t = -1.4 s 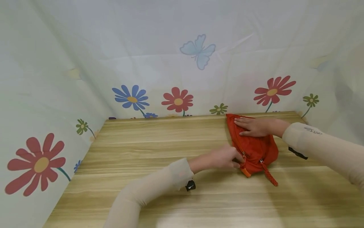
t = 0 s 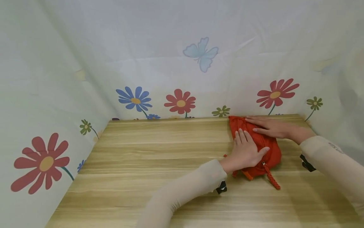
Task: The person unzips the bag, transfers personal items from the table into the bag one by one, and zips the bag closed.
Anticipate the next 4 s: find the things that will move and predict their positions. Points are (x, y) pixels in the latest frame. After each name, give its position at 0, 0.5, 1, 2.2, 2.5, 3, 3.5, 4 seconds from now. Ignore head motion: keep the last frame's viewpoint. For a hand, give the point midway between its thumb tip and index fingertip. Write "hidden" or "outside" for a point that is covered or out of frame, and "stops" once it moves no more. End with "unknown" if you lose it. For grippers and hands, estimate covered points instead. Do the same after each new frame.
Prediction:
red zippered bag: (256, 147) (256, 147) (250, 146) (226, 144) (226, 144) (218, 145) (203, 146) (202, 147)
left hand: (252, 138) (250, 140) (243, 140) (218, 134) (221, 137) (210, 141) (194, 142) unknown
right hand: (244, 126) (244, 128) (242, 127) (234, 131) (234, 134) (223, 137) unknown

